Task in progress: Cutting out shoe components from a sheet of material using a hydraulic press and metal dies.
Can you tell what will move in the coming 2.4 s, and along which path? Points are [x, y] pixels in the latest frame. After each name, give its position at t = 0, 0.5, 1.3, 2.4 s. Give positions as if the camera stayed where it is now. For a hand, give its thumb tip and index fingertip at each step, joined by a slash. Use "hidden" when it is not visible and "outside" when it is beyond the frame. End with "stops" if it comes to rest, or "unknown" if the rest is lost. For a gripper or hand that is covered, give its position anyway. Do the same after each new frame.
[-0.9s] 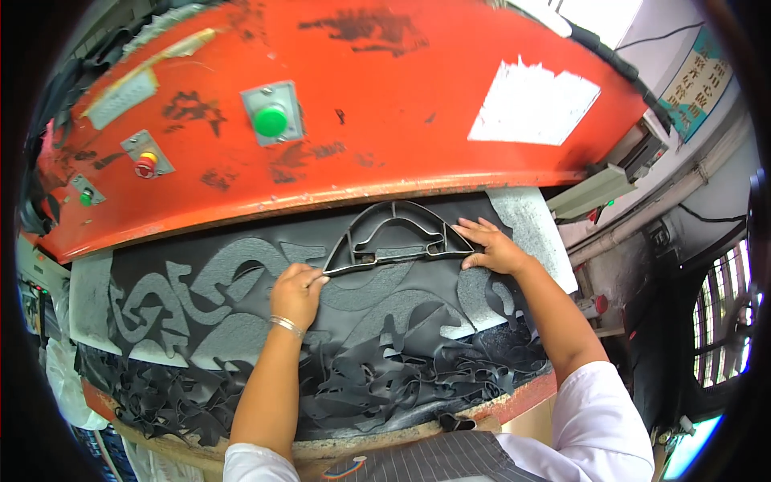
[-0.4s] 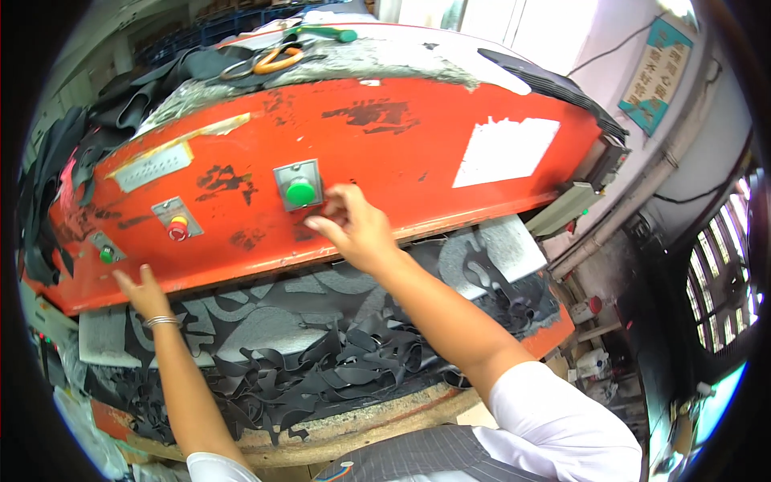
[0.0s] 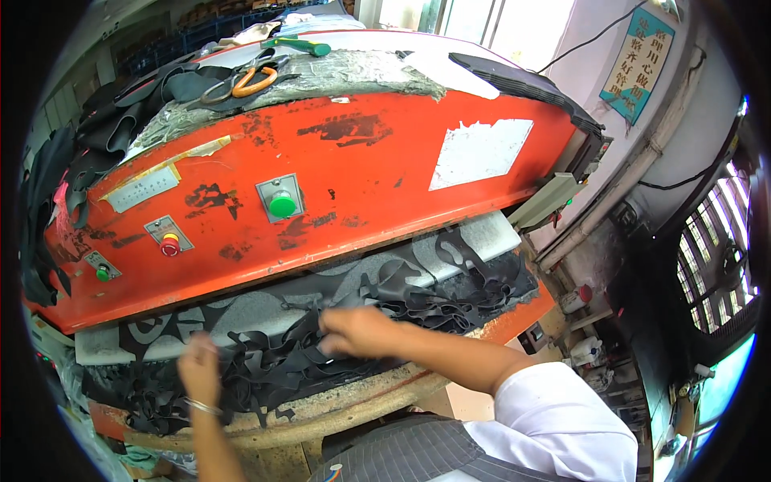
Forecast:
curved metal cutting die: hidden hidden [338, 216] [256, 377]
left hand: [205, 350]/[199, 339] [352, 411]/[348, 409] [345, 427]/[332, 418] [230, 417]/[219, 395]
right hand: [324, 351]/[327, 329] [384, 413]/[373, 397] [363, 237]/[360, 202] [287, 385]/[285, 349]

